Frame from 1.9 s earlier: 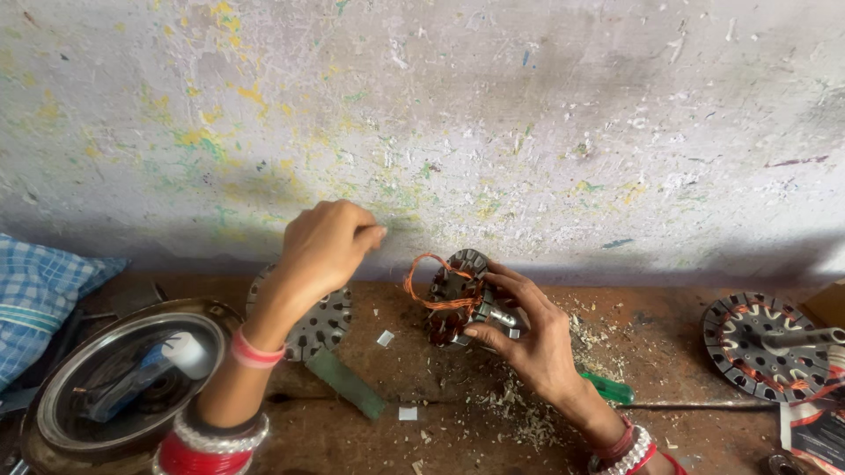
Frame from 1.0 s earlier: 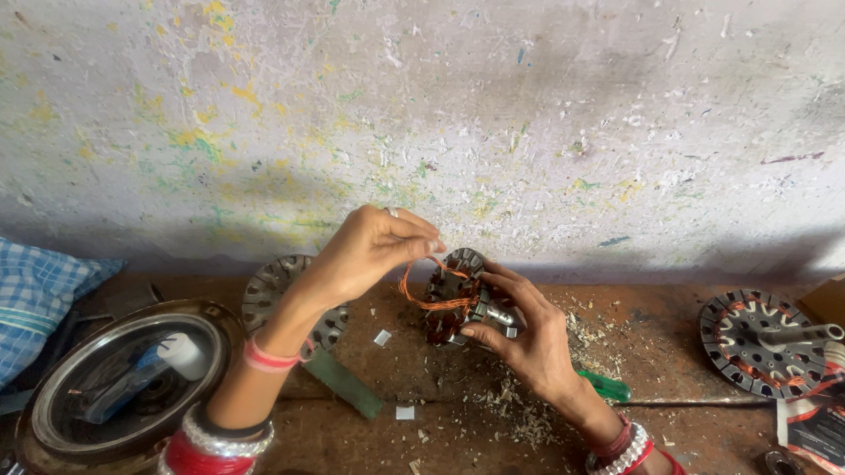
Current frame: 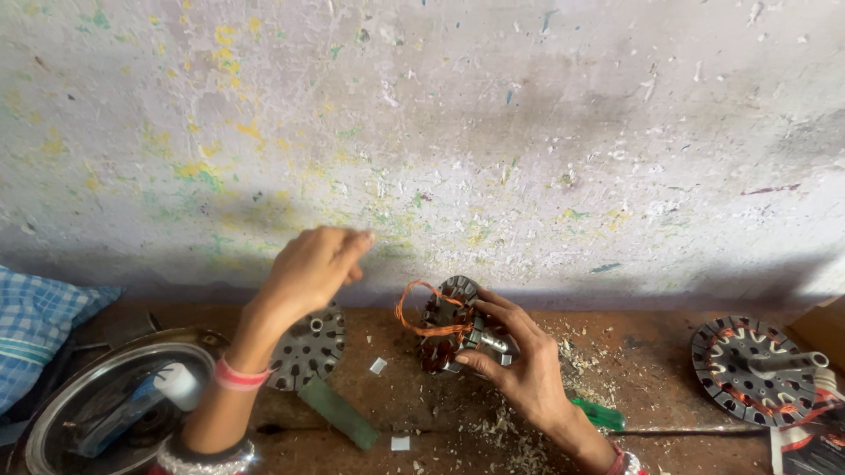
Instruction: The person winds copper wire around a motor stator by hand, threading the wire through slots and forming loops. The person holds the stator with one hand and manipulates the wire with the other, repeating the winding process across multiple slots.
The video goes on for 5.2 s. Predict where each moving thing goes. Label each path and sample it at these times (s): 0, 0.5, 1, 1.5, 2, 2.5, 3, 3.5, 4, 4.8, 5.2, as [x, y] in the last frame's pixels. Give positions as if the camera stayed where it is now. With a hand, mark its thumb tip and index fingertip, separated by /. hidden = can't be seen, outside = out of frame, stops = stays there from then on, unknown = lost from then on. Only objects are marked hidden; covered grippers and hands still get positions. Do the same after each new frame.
looped copper wire coil: [422, 307] [428, 310] [427, 299] [427, 300] [429, 311] [430, 311] [432, 309] [441, 315] [432, 310] [487, 325] [490, 285]
left hand: [361, 241]/[348, 275] [420, 290]/[434, 264] [417, 264]/[415, 253] [418, 272]/[418, 276] [415, 302]/[422, 297] [435, 300]/[430, 295] [422, 271]/[436, 272] [434, 328]/[451, 237] [431, 331]/[450, 256] [479, 334]/[475, 235] [474, 350]/[466, 233]
right hand: [462, 363]/[477, 303] [461, 363]/[478, 304] [462, 363]/[476, 306] [461, 362]/[476, 305] [465, 364]/[478, 308] [462, 365]/[478, 308] [461, 366]/[475, 312] [465, 364]/[481, 310] [462, 364]/[481, 306] [474, 345]/[477, 330] [500, 325]/[497, 318]

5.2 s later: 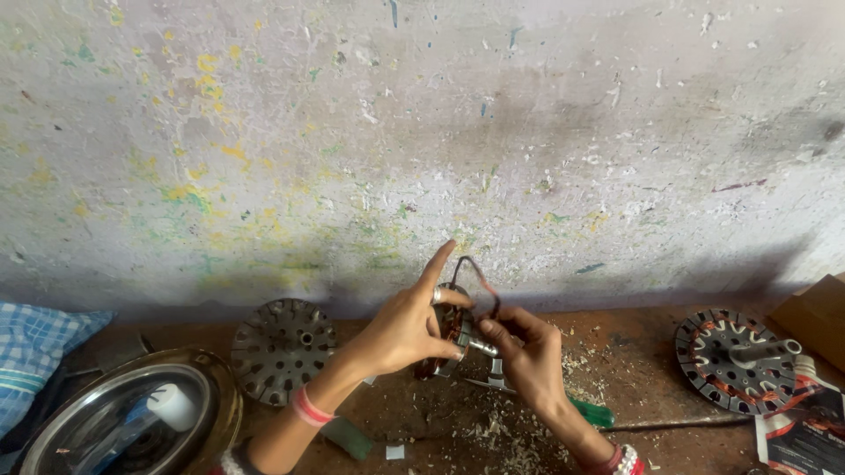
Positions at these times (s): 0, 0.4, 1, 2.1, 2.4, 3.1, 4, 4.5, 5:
looped copper wire coil: [475, 289] [485, 275] [503, 292] [506, 281] [500, 284] [508, 291] [499, 289] stops
left hand: [461, 354]/[447, 240] [467, 351]/[451, 245] [469, 346]/[457, 245] [471, 338]/[467, 279] [466, 335]/[468, 312] [474, 347]/[478, 321] [472, 346]/[463, 308] [469, 345]/[464, 300] [475, 357]/[463, 300]
right hand: [487, 328]/[484, 321] [508, 305]/[499, 315] [554, 288]/[552, 311] [501, 318]/[485, 315] [496, 320]/[487, 322] [494, 321]/[485, 314] [490, 324]/[483, 322] stops

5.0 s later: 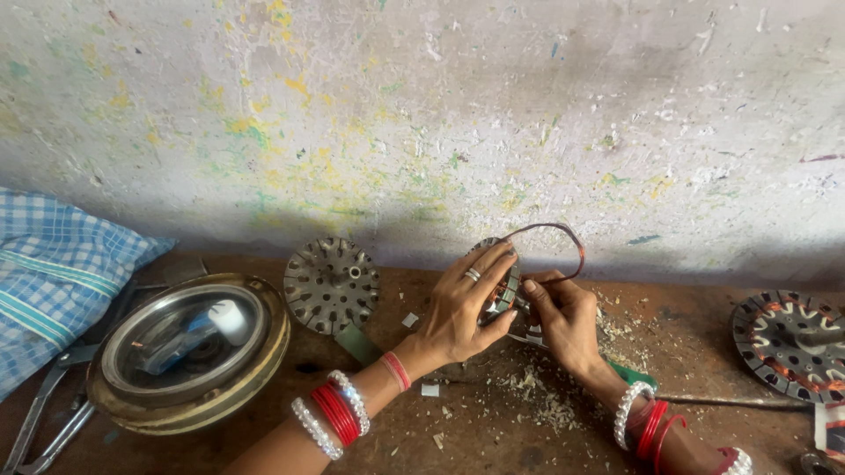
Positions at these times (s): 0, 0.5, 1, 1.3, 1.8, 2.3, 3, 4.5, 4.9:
left hand: [516, 313]/[509, 256] [520, 321]/[498, 263] [507, 300]/[495, 244] [495, 271]/[499, 266] [495, 247]/[502, 249] [492, 249]/[499, 256] [514, 286]/[513, 275] [516, 318]/[501, 264] [514, 322]/[500, 271]

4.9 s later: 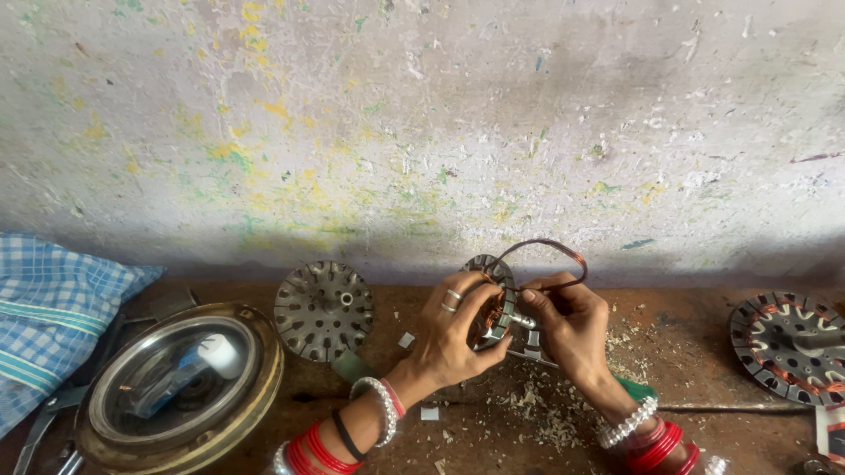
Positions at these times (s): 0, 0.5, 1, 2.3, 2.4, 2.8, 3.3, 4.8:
looped copper wire coil: [544, 265] [541, 261] [541, 259] [538, 259] [539, 261] [528, 257] [528, 255] [458, 260]
left hand: [511, 342]/[494, 290] [511, 336]/[491, 288] [510, 335]/[488, 286] [508, 334]/[487, 289] [508, 335]/[489, 290] [509, 334]/[485, 288] [509, 335]/[485, 285] [488, 266]/[487, 268]
right hand: [531, 296]/[529, 289] [528, 295]/[527, 286] [538, 287]/[524, 285] [526, 291]/[524, 279] [527, 289]/[522, 279] [525, 273]/[521, 260] [517, 289]/[512, 279] [476, 329]/[506, 259]

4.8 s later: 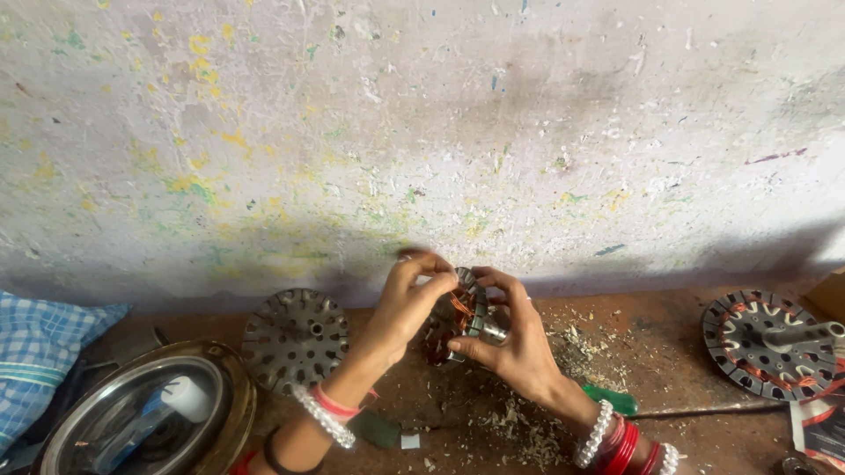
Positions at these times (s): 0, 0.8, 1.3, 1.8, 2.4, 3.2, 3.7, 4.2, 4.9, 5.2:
looped copper wire coil: [429, 278] [413, 284] [412, 297] [404, 282] [407, 278] [389, 294] [407, 290] [390, 282] [399, 274] [425, 298]
left hand: [459, 283]/[458, 284] [415, 305]/[429, 311] [421, 329]/[418, 346] [384, 260]/[384, 270] [385, 255]/[395, 253] [439, 295]/[438, 301] [450, 288]/[439, 292] [359, 259]/[355, 257] [369, 242]/[376, 248] [429, 276]/[429, 273]
right hand: [451, 347]/[477, 274] [454, 351]/[459, 303] [457, 355]/[462, 306] [457, 352]/[461, 303] [457, 350]/[463, 302] [454, 357]/[456, 308] [452, 354]/[463, 301] [453, 352]/[465, 299] [455, 350]/[467, 298] [454, 350]/[478, 276]

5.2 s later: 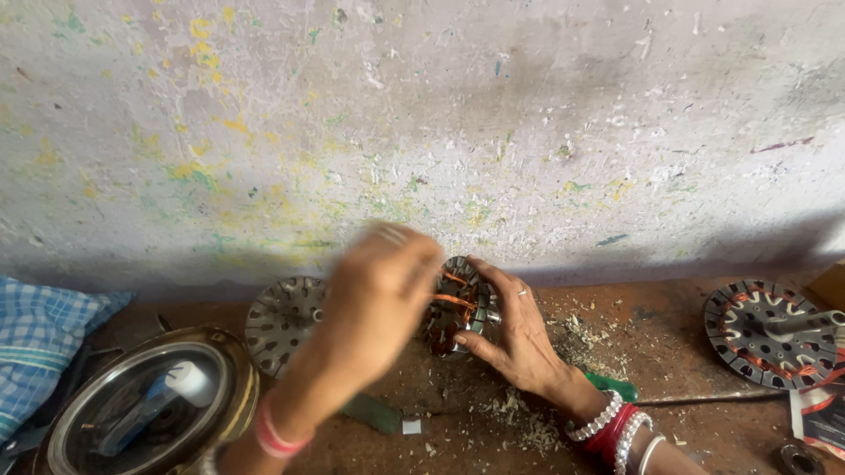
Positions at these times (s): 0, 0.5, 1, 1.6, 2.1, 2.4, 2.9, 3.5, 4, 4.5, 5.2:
looped copper wire coil: [429, 286] [398, 274] [415, 268] [405, 270] [405, 269] [401, 270] [389, 273] [413, 285] [402, 274] [393, 266] [427, 276]
left hand: [434, 265]/[433, 262] [465, 314]/[449, 319] [416, 281]/[416, 301] [375, 279]/[382, 271] [381, 281]/[396, 239] [444, 265]/[460, 248] [451, 286]/[460, 276] [395, 254]/[395, 264] [368, 249]/[366, 246] [452, 294]/[458, 291] [420, 280]/[419, 285]

